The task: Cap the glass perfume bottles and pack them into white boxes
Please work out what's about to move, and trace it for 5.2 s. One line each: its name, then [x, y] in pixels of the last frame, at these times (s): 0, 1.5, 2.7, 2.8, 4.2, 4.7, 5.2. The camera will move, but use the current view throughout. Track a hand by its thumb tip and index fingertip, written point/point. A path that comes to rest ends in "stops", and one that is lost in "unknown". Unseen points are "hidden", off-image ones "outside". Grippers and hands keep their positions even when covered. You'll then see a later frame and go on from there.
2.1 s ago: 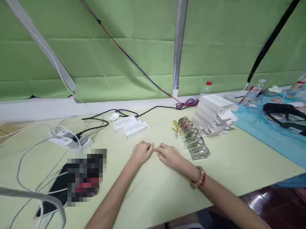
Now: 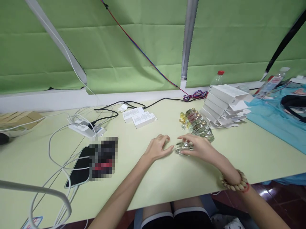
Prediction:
clear glass perfume bottle: [184, 148] [171, 144] [165, 141] [165, 141] [164, 136] stops
small spray nozzle: hidden [171, 133] [164, 137] [164, 137] hidden hidden hidden
left hand: [172, 146]/[169, 142] [177, 147]/[175, 141] [170, 144]/[163, 143] [169, 143]/[163, 143] [167, 136]/[162, 134] stops
right hand: [181, 151]/[178, 139] [172, 133]/[171, 133] [165, 138]/[165, 137] [165, 138]/[164, 135] outside [174, 222]/outside outside

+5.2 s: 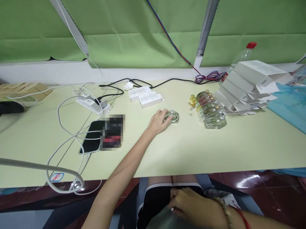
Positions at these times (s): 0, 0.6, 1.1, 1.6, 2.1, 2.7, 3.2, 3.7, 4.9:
clear glass perfume bottle: [172, 118] [171, 118] [174, 122] stops
small spray nozzle: hidden [177, 106] [177, 111] [184, 106] [175, 112] [175, 115] stops
left hand: [172, 117]/[170, 115] [171, 117]/[171, 114] [175, 123]/[173, 120] [176, 123]/[173, 119] [177, 123]/[173, 120] [177, 123]/[173, 120] [178, 124]/[175, 120] [179, 125]/[177, 118] [176, 122]/[176, 117]
right hand: [174, 209]/[168, 214] [177, 107]/[177, 105] [180, 109]/[174, 110] [187, 101]/[180, 107] [177, 113]/[175, 109] [176, 114]/[174, 113] [175, 118]/[175, 116] [177, 119]/[175, 117] [176, 118]/[173, 116]

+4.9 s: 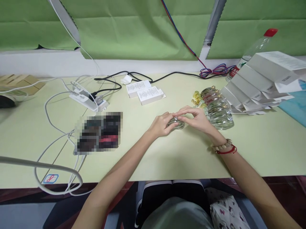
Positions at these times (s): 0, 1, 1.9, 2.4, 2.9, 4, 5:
clear glass perfume bottle: [176, 123] [178, 122] [177, 123] [177, 124] [176, 123] [172, 113] [181, 98]
silver perfume cap: hidden hidden hidden [181, 113] [178, 118] [173, 104] [182, 89]
left hand: [178, 123]/[178, 117] [179, 122]/[174, 122] [178, 122]/[175, 118] [179, 123]/[175, 121] [179, 123]/[176, 120] [170, 117]/[167, 106] [177, 109]/[179, 106]
right hand: [178, 119]/[175, 116] [186, 105]/[181, 103] [193, 112]/[187, 102] [184, 109]/[181, 106] [183, 113]/[175, 115] [188, 110]/[182, 105] [185, 113]/[186, 110]

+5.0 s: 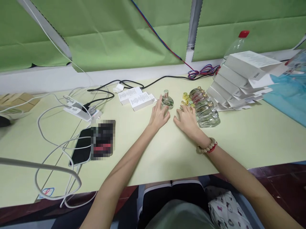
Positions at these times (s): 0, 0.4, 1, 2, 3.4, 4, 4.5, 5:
clear glass perfume bottle: [167, 102] [169, 94] [170, 90] stops
clear glass perfume bottle: [210, 122] [210, 122] [210, 122] [199, 120] [190, 126] [182, 131] [180, 132] [178, 130]
silver perfume cap: [166, 94] [169, 86] [171, 82] stops
left hand: [168, 112]/[170, 109] [170, 108]/[170, 98] [170, 105]/[169, 94] [169, 124]/[172, 124] [180, 130]/[181, 123] [181, 132]/[178, 128] [183, 134]/[180, 127] [179, 134]/[178, 127]
right hand: [176, 116]/[177, 113] [176, 116]/[175, 113] [175, 118]/[173, 114] [212, 98]/[203, 101] [178, 115]/[181, 98] [185, 113]/[180, 111] [182, 114]/[177, 108] [182, 113]/[178, 114]

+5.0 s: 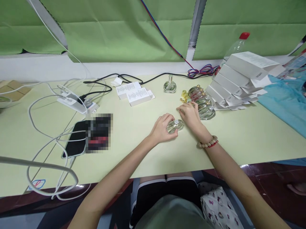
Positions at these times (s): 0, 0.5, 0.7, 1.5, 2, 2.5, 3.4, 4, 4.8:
small spray nozzle: [178, 109] [171, 115] [170, 117] stops
left hand: [176, 130]/[175, 124] [170, 125]/[171, 119] [173, 124]/[171, 121] stops
right hand: [180, 110]/[176, 112] [172, 116]/[169, 113] [172, 119]/[169, 117] [171, 122]/[170, 119] [174, 120]/[176, 117] [170, 124]/[173, 121] [171, 120]/[167, 110] [171, 117]/[168, 109] [172, 109]/[171, 110]

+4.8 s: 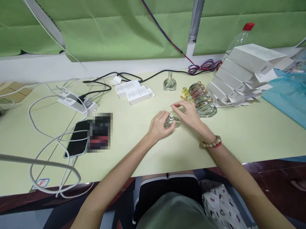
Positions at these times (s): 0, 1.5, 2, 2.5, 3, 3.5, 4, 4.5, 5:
clear glass perfume bottle: [173, 122] [172, 123] [172, 124] [172, 124] [172, 123] [172, 122] [169, 107] [168, 90] [169, 85]
silver perfume cap: hidden [180, 108] [173, 106] [172, 116] [172, 116] [172, 116] [170, 99] [167, 82] [169, 76]
left hand: [175, 122]/[171, 121] [174, 121]/[170, 123] [174, 122]/[170, 121] [175, 123]/[170, 122] [178, 125]/[171, 123] [178, 125]/[172, 114] [172, 111]/[163, 104] [166, 96]/[166, 89] [168, 92]/[169, 88]
right hand: [172, 107]/[171, 108] [181, 111]/[175, 106] [174, 103]/[172, 101] [172, 111]/[168, 112] [170, 111]/[168, 102] [169, 114]/[172, 112] [169, 109]/[171, 101] [174, 108]/[176, 98] [171, 112]/[170, 103]

